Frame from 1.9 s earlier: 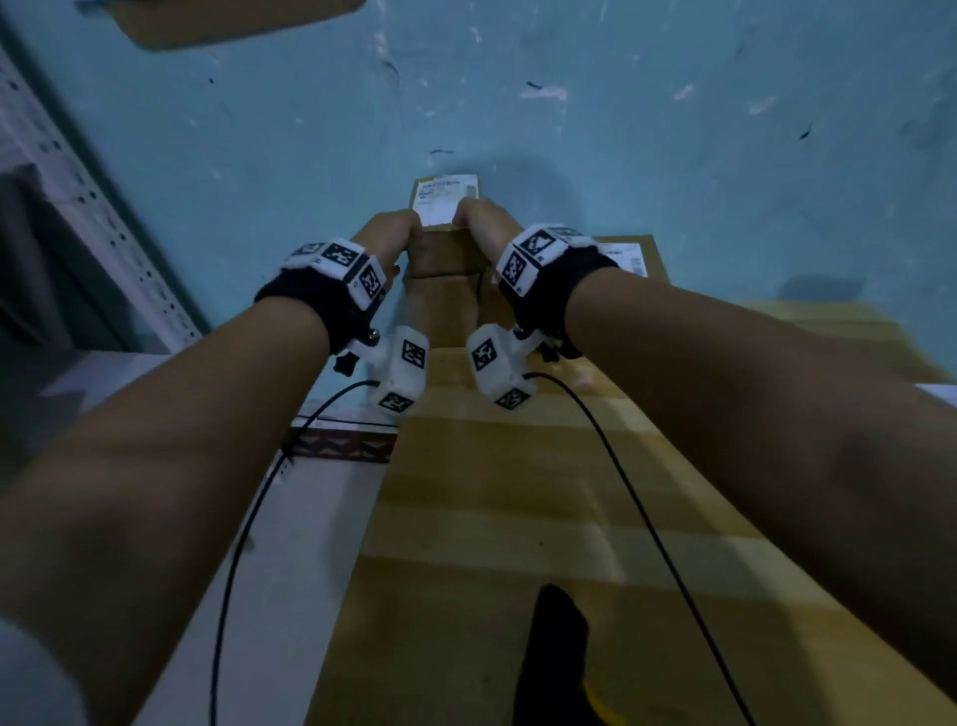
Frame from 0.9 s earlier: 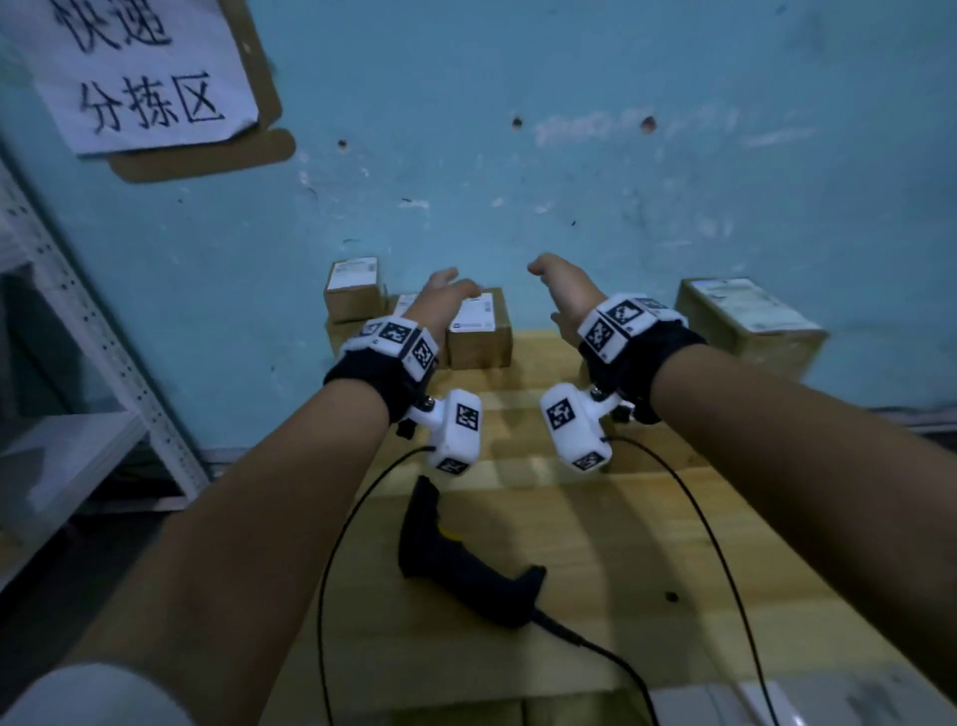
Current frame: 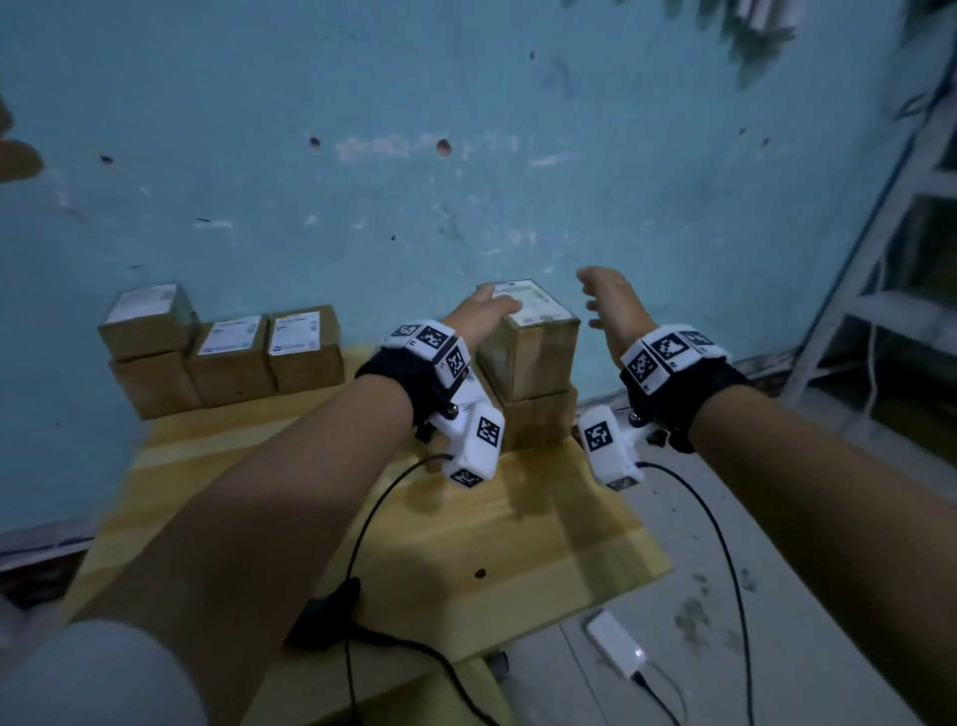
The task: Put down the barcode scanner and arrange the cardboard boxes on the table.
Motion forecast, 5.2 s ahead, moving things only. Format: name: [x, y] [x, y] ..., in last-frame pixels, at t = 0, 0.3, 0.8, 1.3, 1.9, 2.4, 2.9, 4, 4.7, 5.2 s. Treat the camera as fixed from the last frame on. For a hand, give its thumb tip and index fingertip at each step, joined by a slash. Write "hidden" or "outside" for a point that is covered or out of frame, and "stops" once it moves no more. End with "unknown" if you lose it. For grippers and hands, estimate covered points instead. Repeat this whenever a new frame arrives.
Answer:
small cardboard box: [148, 320] [148, 320] [148, 320] [148, 320] [148, 320] [148, 320] [148, 320] [126, 322] stops
tall cardboard box: [529, 338] [525, 338] [488, 309] [348, 329] [218, 277] [213, 309] [207, 311] stops
left hand: [522, 307]/[506, 298] [519, 306]/[518, 313] [491, 291]/[475, 292] [341, 326]/[320, 312] [199, 289]/[170, 248] [197, 310]/[172, 280] [82, 286]/[103, 303] [99, 308]/[128, 320] [210, 278]/[220, 290] [429, 353]/[396, 345]
right hand: [575, 274]/[572, 279] [573, 295]/[574, 309] [506, 287]/[497, 303] [347, 314]/[361, 318] [182, 264]/[226, 262] [193, 303]/[228, 295] [232, 282]/[252, 288] [206, 276]/[194, 294] [392, 252]/[400, 267] [562, 307]/[559, 325]

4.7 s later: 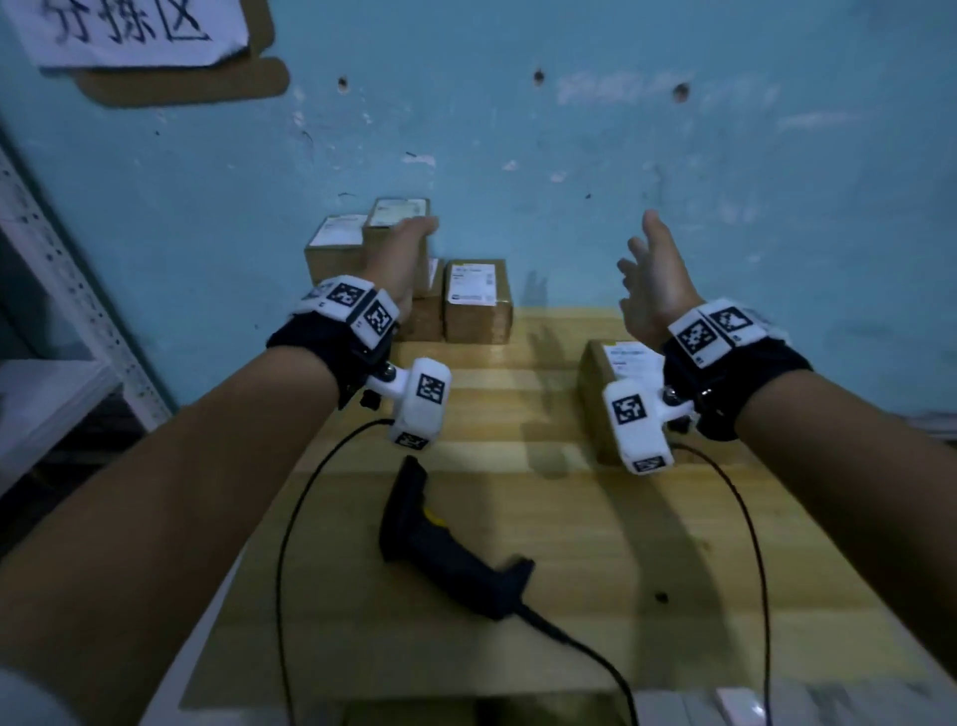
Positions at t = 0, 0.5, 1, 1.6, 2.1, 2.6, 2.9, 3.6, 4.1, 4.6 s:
cardboard box with white label: [616, 386] [616, 386] [640, 400] [609, 388] [597, 383] [595, 385] [597, 384] [573, 384] [543, 279] [492, 250]
cardboard box with white label: [723, 381] [723, 381] [723, 381] [682, 395] [668, 389] [652, 397] stops
left hand: [449, 216]/[442, 230] [657, 338]/[605, 320] [636, 390]/[583, 342] [617, 393]/[592, 353] [597, 389]/[572, 348] [589, 384]/[559, 370] [590, 381]/[573, 371] [561, 395]/[547, 395] [524, 315]/[516, 295] [475, 269]/[469, 262]
right hand: [645, 214]/[631, 232] [866, 317]/[826, 336] [851, 352]/[822, 371] [734, 397]/[740, 398] [712, 390]/[719, 388] [668, 362]/[659, 349] [639, 360]/[621, 363] [587, 375]/[586, 380] [531, 315]/[565, 274] [486, 270]/[514, 245]

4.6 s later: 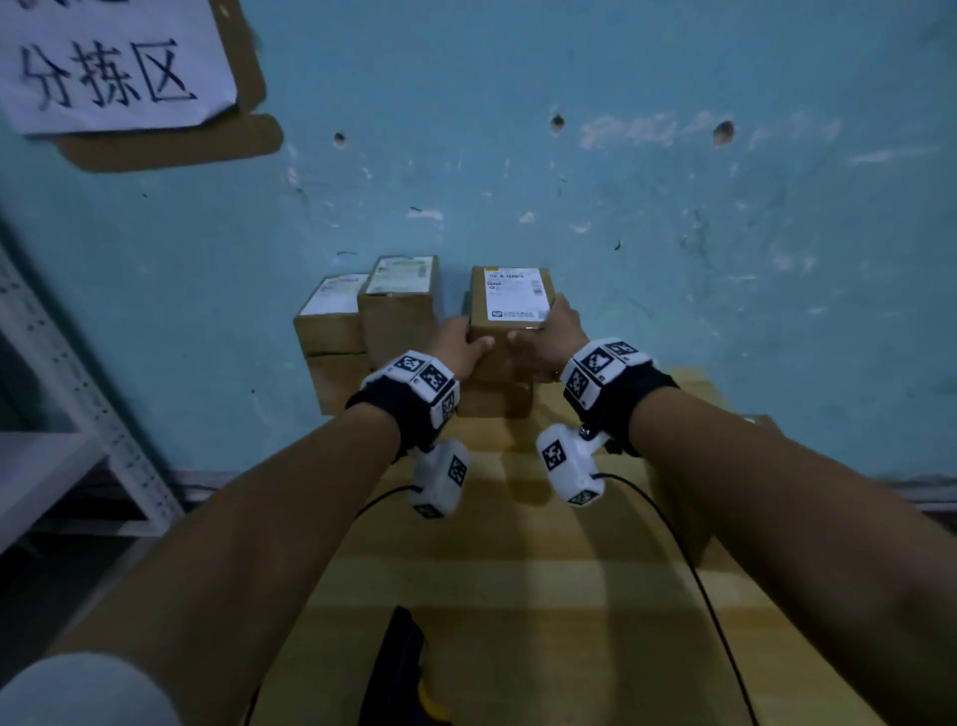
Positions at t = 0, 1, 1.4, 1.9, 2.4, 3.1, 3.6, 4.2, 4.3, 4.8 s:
cardboard box with white label: [510, 316] [493, 319] [480, 318] [474, 317] [475, 315] [481, 305] stops
cardboard box with white label: [718, 479] [718, 479] [718, 479] [718, 479] [718, 479] [718, 479] [718, 479] [746, 449] [729, 439] [472, 429]
left hand: [489, 340]/[483, 329] [295, 302]/[289, 299] [314, 333]/[310, 323] [314, 348]/[304, 328] [310, 316]/[307, 310] [440, 312]/[393, 301] [710, 444]/[663, 440] [732, 459]/[711, 424] [716, 449]/[689, 406] [447, 462]/[407, 379]
right hand: [504, 339]/[535, 307] [493, 329]/[529, 298] [484, 324]/[524, 294] [482, 317]/[518, 300] [482, 319]/[519, 307] [668, 393]/[709, 373] [815, 487]/[844, 481] [765, 501]/[767, 449] [752, 490]/[764, 433] [506, 465]/[523, 411]

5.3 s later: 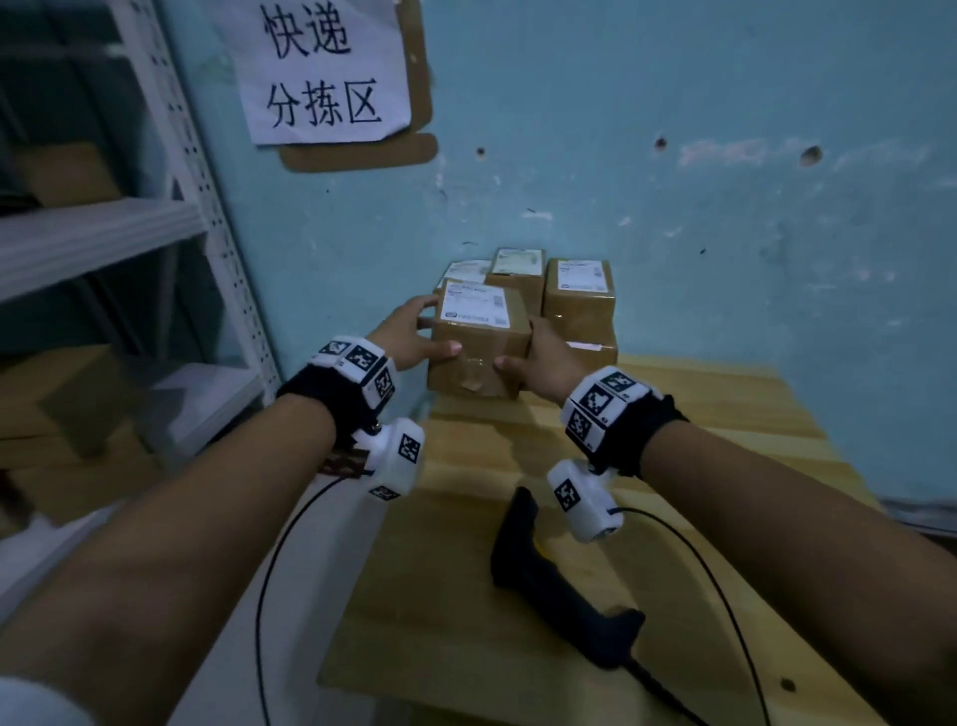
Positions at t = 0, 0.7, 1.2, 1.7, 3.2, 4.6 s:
cardboard box with white label: [478, 338] [448, 236] [455, 251] stops
black and yellow barcode scanner: [553, 593] [553, 593] [553, 593] [553, 593] [553, 593] [652, 442]
left hand: [460, 352]/[441, 305] [432, 237]/[416, 198] [438, 257]/[414, 225] [437, 253]/[396, 233] [598, 363]/[554, 342] [687, 457]/[640, 431]
right hand: [485, 364]/[503, 328] [460, 250]/[471, 213] [466, 263]/[477, 228] [483, 239]/[507, 208] [692, 365]/[741, 334] [651, 491]/[682, 487]

